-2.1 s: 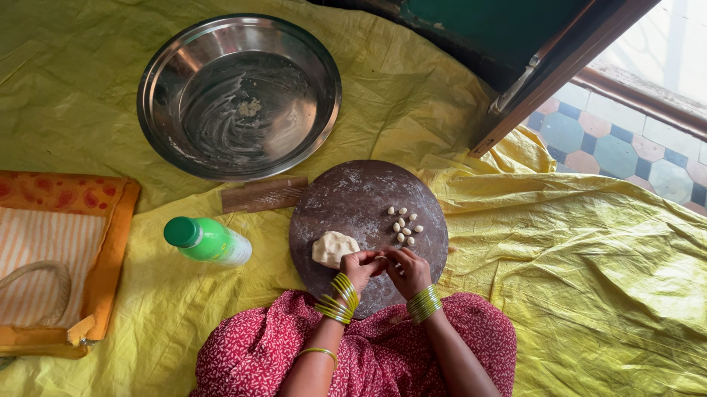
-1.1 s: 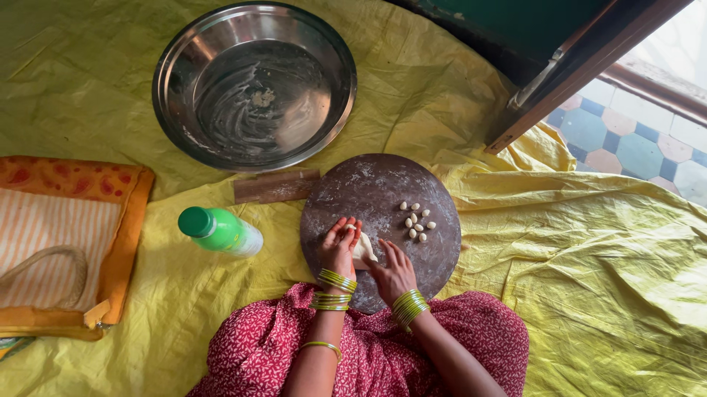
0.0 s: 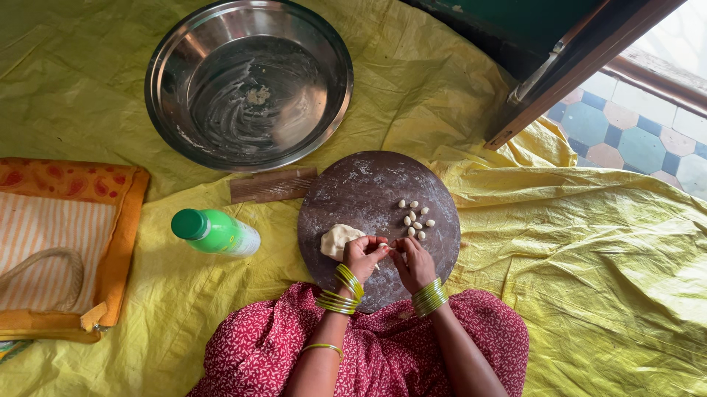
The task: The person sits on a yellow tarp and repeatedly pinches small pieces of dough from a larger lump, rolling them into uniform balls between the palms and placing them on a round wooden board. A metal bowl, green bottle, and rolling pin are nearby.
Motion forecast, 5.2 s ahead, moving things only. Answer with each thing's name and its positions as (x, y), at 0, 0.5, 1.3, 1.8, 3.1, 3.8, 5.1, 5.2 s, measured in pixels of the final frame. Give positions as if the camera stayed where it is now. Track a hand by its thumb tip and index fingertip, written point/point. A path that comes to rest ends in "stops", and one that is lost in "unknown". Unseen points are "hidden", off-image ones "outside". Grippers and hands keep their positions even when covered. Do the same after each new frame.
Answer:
large dough lump: (339, 241) (339, 241) (339, 241) (339, 241) (347, 293) (337, 253) stops
small dough ball: (384, 246) (377, 243) (366, 239) (363, 240) (388, 226) stops
left hand: (388, 248)/(386, 241) (340, 221)/(348, 217) (374, 244)/(374, 231) (371, 240)/(366, 225) (365, 271)/(369, 248) (380, 261)/(385, 253) (299, 253)/(333, 227) (287, 255)/(315, 226)
right hand: (393, 250)/(395, 249) (365, 276)/(370, 239) (387, 246)/(385, 239) (419, 232)/(416, 227) (377, 273)/(379, 269) (404, 269)/(399, 263) (327, 279)/(340, 240) (324, 302)/(322, 265)

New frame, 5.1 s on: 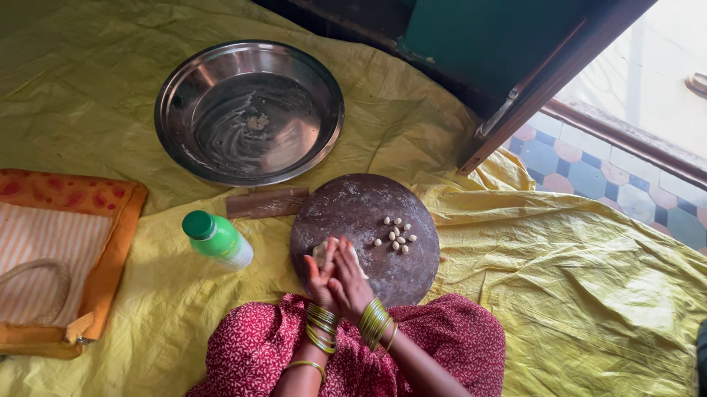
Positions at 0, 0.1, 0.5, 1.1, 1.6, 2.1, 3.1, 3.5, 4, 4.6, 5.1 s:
large dough lump: (323, 253) (323, 253) (323, 253) (323, 253) (323, 253) (323, 253) (338, 250) stops
small dough ball: hidden hidden (356, 269) (374, 264) (376, 265) (369, 271) hidden hidden hidden hidden hidden
left hand: (302, 258)/(331, 238) (290, 261)/(314, 237) (322, 256)/(343, 247) (364, 269)/(369, 265) (374, 269)/(373, 263) (362, 267)/(362, 260) (352, 269)/(353, 255) (353, 274)/(349, 249) (349, 267)/(346, 248) (332, 252)/(345, 244) (336, 254)/(348, 251)
right hand: (328, 279)/(339, 247) (327, 297)/(324, 267) (365, 272)/(361, 267) (379, 269)/(377, 256) (379, 269)/(377, 260) (376, 271)/(373, 265) (361, 272)/(369, 266) (366, 277)/(371, 279) (405, 267)/(392, 265) (373, 281)/(379, 266) (376, 274)/(380, 269)

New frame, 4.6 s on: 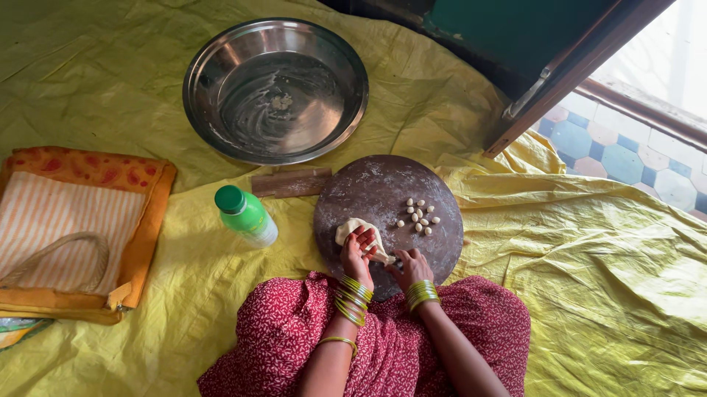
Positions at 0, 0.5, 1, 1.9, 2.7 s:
small dough piece: (392, 259) (394, 259) (390, 266) (380, 244) hidden
left hand: (350, 235)/(364, 227) (354, 237)/(366, 235) (360, 236)/(368, 233) (356, 229)/(384, 220) (354, 235)/(380, 224)
right hand: (392, 266)/(398, 250) (395, 258)/(398, 253) (390, 265)/(393, 263) (382, 260)/(384, 244) (371, 244)/(390, 220)

